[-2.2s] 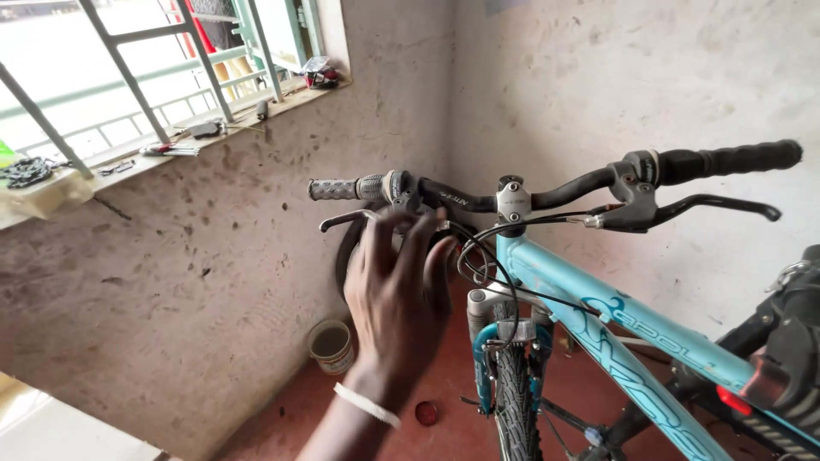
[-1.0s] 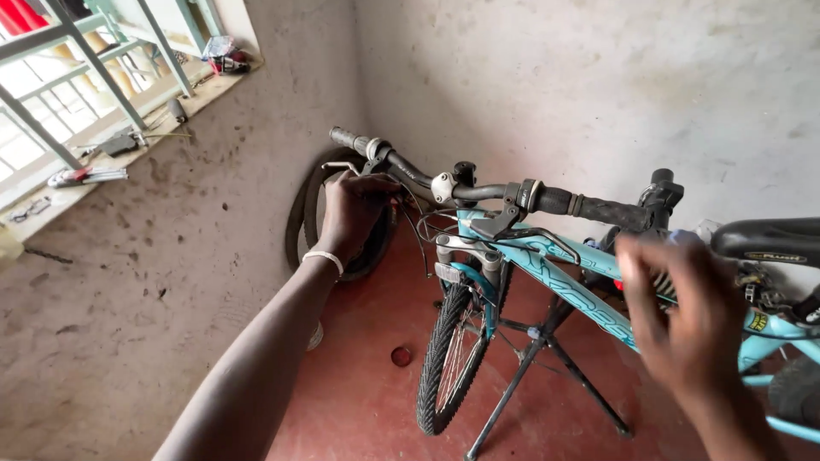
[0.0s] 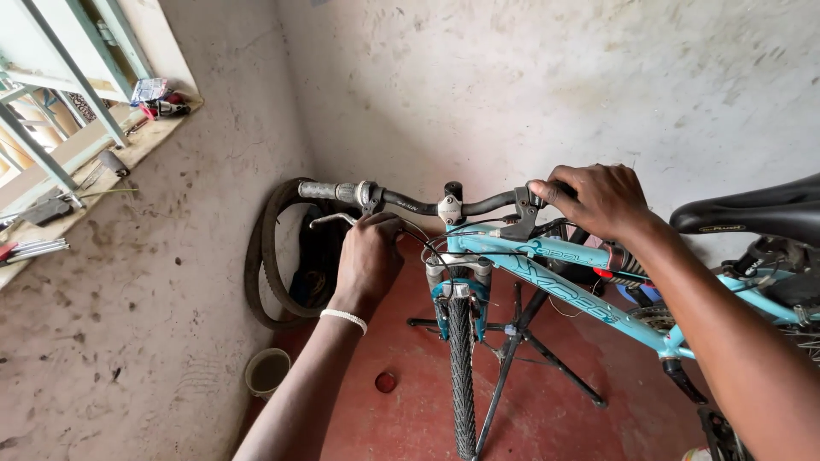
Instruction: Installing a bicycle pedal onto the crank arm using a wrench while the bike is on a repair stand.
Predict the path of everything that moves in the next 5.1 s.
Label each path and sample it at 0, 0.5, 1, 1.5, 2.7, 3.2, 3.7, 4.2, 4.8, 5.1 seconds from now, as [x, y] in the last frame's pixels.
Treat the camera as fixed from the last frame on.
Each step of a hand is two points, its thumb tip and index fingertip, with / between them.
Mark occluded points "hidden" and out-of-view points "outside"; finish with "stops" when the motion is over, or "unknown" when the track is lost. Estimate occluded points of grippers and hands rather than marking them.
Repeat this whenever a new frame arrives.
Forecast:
light blue bicycle: [532, 260] [529, 250] [522, 247] [534, 250] [532, 257] [534, 260] [525, 260] [539, 266] [573, 277] [564, 252]
left hand: [400, 236]/[407, 234] [302, 211]/[317, 221] [256, 184]/[305, 180] [267, 185]/[305, 182] [264, 191]/[302, 189] [265, 202]/[294, 203] [429, 255]/[453, 268] [451, 233]/[465, 241] [453, 229]/[459, 243] [426, 228]/[439, 236]
right hand: [539, 184]/[556, 196] [538, 183]/[556, 191] [531, 174]/[553, 191] [534, 173]/[559, 186] [530, 183]/[549, 191] [529, 185]/[548, 193] [565, 252]/[564, 183] [565, 259]/[587, 238] [646, 250]/[615, 253] [571, 288]/[563, 283]

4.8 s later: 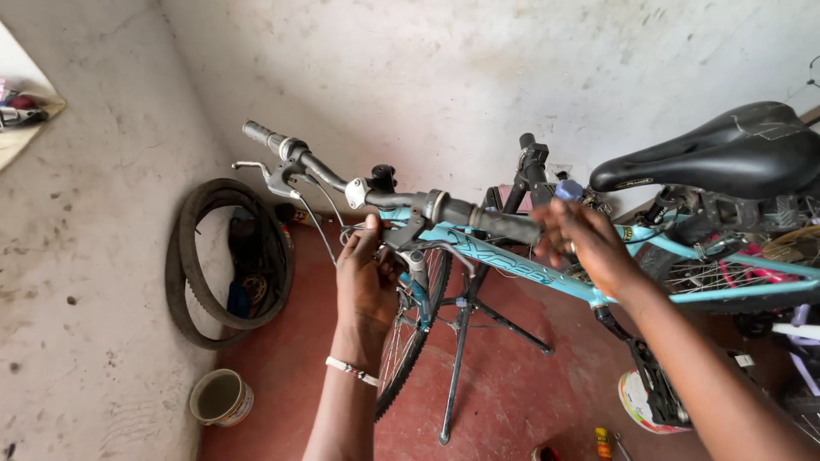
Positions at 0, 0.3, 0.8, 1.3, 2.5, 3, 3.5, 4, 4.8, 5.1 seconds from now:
light blue bicycle: [493, 250] [481, 227] [461, 233] [461, 231] [478, 236] [495, 236] [490, 228] [468, 225] [486, 227] [487, 225]
left hand: [369, 219]/[378, 232] [341, 221]/[356, 227] [310, 216]/[325, 227] [293, 216]/[314, 220] [464, 253]/[461, 258] [548, 231]/[541, 241] [534, 224]/[531, 240] [519, 216]/[520, 233] [531, 219]/[514, 244] [538, 214]/[509, 238]
right hand: [555, 214]/[530, 220] [498, 258]/[491, 253] [430, 245]/[426, 241] [441, 240]/[435, 239] [553, 268]/[549, 266] [611, 247]/[605, 255] [563, 208]/[582, 214] [557, 200]/[541, 187] [568, 201]/[582, 163] [581, 203]/[590, 159]

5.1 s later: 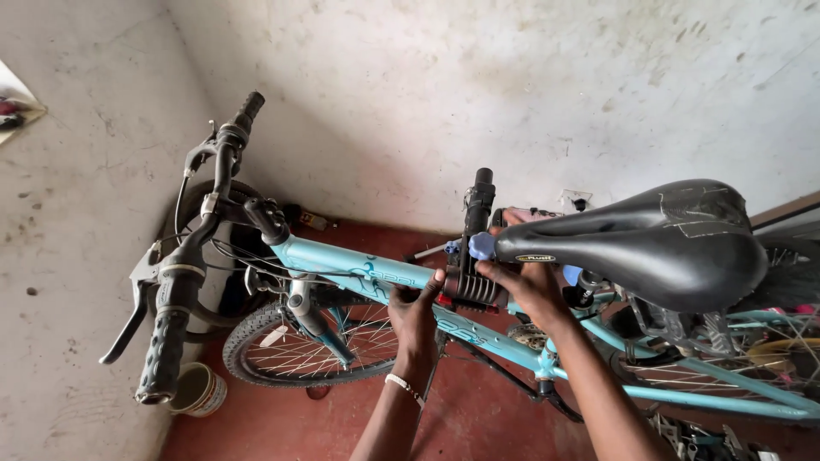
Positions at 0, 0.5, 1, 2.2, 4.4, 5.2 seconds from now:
left hand: [444, 265]/[419, 285] [440, 273]/[431, 288] [449, 271]/[440, 286] [625, 332]/[615, 333] [642, 326]/[624, 332] [635, 333]/[624, 342]
right hand: [475, 263]/[507, 209] [514, 306]/[517, 301] [548, 306]/[537, 312] [631, 346]/[620, 342] unknown

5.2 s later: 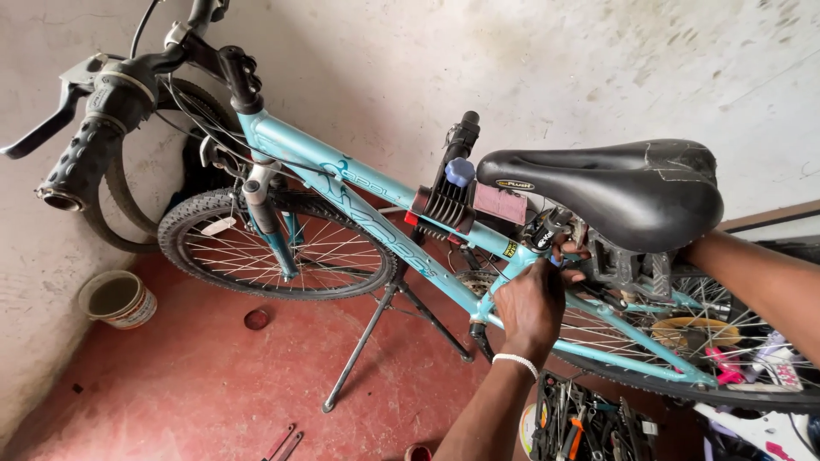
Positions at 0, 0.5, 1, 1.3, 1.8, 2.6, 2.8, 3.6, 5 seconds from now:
black pedal with orange reflectors: [615, 266] [615, 266] [634, 264] [640, 267] [637, 254] [647, 265] [661, 253] [617, 313] [500, 442]
grey and black pedal with orange reflectors: [657, 274] [657, 274] [681, 262] [686, 270] [671, 256] [677, 245] [695, 236] [656, 323] [530, 449]
left hand: [561, 270]/[550, 277] [567, 276]/[555, 285] [623, 223]/[581, 224] [630, 238]/[587, 238] [653, 255]/[595, 257] [661, 241]/[617, 225] [673, 234]/[630, 225] [620, 318]/[595, 274] [399, 429]/[410, 412]

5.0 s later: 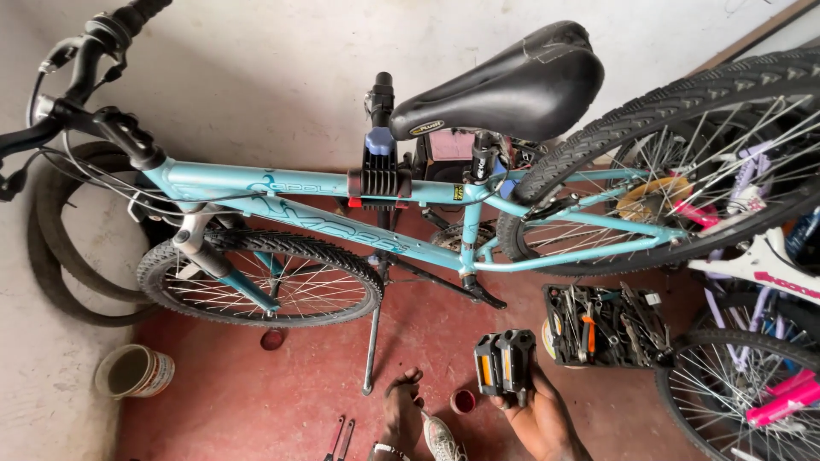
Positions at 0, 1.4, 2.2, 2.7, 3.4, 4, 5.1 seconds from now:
black pedal with orange reflectors: [489, 366] [491, 356] [478, 380] [519, 354] [508, 345] hidden hidden
grey and black pedal with orange reflectors: [516, 362] [516, 354] [525, 323] [536, 327] [504, 324] [505, 329] [478, 323]
left hand: [412, 389]/[418, 371] [486, 356]/[492, 351] [455, 379]/[461, 381] [496, 327]/[507, 317] [508, 327]/[512, 319] [507, 332]/[516, 326] [491, 328]/[478, 310]
right hand: [530, 360]/[506, 353] [524, 356]/[514, 350] [537, 331]/[525, 314] [549, 326]/[530, 318] [533, 337]/[534, 307] [547, 347]/[541, 338] [506, 310]/[504, 302]

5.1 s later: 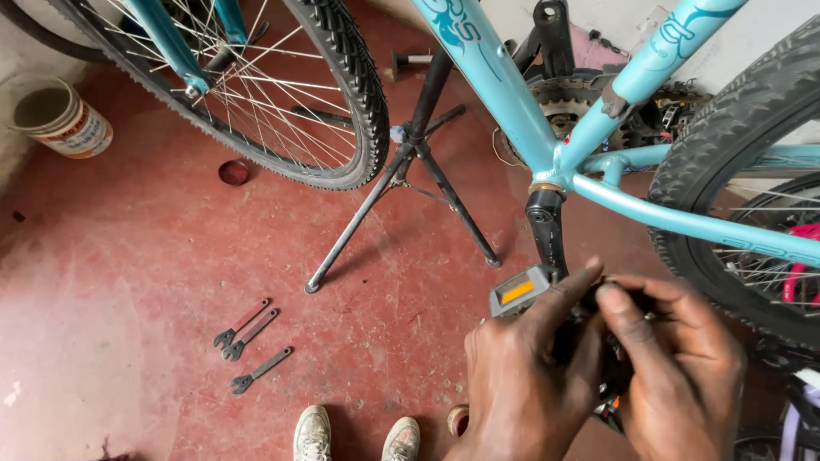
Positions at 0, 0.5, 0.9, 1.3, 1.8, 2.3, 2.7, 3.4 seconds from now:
black pedal with orange reflectors: hidden [566, 419] [569, 417] [569, 423] [562, 433] [552, 423] [546, 410] [547, 380]
grey and black pedal with orange reflectors: [545, 297] [591, 326] [595, 342] [588, 351] [585, 360] [578, 352] [566, 343] [538, 311]
left hand: [587, 328]/[579, 268] [566, 334]/[543, 300] [568, 340]/[552, 297] [565, 347]/[552, 298] [566, 350]/[555, 297] [560, 345]/[552, 294] [551, 338]/[542, 290] [515, 314]/[512, 293]
right hand: [615, 305]/[616, 286] [664, 332]/[660, 314] [647, 360]/[651, 344] [640, 387]/[635, 358] [585, 422]/[622, 372] [588, 418]/[606, 370] [597, 376]/[586, 370] [534, 420]/[562, 345]

